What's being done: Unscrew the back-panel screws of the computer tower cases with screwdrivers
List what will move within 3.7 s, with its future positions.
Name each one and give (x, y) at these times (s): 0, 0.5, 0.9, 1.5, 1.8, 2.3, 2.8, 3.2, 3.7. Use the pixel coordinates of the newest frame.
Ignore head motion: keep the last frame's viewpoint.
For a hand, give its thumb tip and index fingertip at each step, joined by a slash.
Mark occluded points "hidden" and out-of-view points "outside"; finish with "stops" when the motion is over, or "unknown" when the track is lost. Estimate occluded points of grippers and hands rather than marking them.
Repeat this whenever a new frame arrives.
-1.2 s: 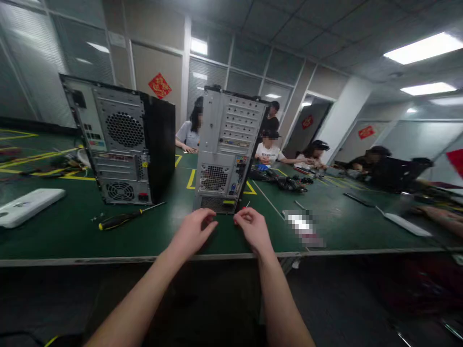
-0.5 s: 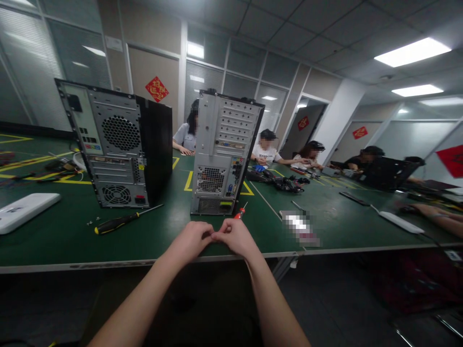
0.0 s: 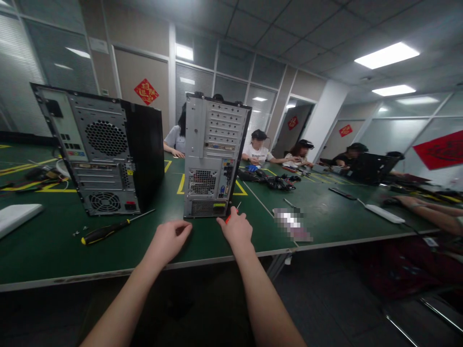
red and black screwdriver: (231, 217) (256, 216) (211, 258) (201, 264) stops
left hand: (192, 225)/(193, 227) (190, 224)/(188, 221) (189, 219)/(188, 216) (186, 221)/(184, 218) (186, 221)/(186, 218) (186, 220)/(188, 219) (191, 220)/(191, 221) stops
right hand: (219, 218)/(231, 210) (251, 222)/(256, 216) (212, 284)/(214, 261) (205, 292)/(203, 268) (205, 290)/(202, 266) (202, 294)/(200, 272) (193, 301)/(191, 279) (193, 300)/(190, 279) (193, 295)/(191, 275)

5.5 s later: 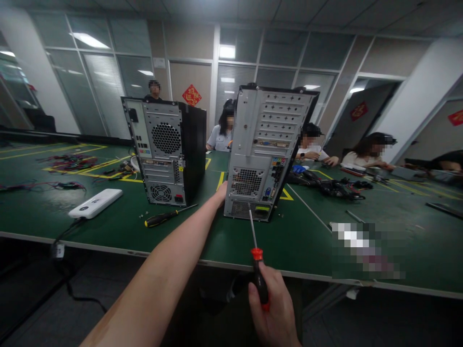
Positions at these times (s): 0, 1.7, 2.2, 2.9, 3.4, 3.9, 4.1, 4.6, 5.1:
red and black screwdriver: (257, 257) (257, 204) (257, 204) (254, 235) (244, 238) (241, 236) stops
small metal screw: (249, 204) (230, 193) (231, 193) (244, 197) (234, 202) stops
right hand: (255, 285)/(259, 264) (250, 200)/(261, 206) (250, 200)/(261, 206) (248, 245)/(249, 245) (238, 246)/(239, 255) (234, 241)/(236, 253) stops

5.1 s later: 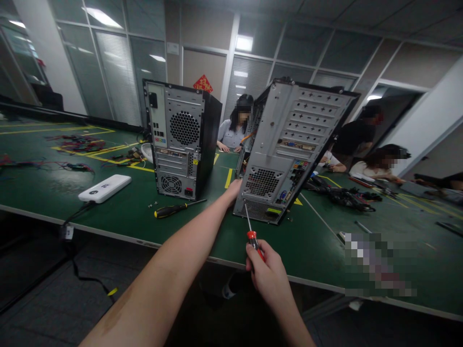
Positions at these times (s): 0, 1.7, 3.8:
right hand: (246, 242)/(246, 254) (246, 242)/(259, 242) (250, 249)/(260, 241)

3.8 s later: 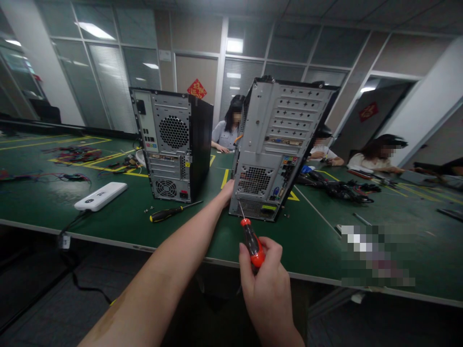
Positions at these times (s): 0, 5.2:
right hand: (242, 246)/(254, 238) (240, 255)/(234, 239)

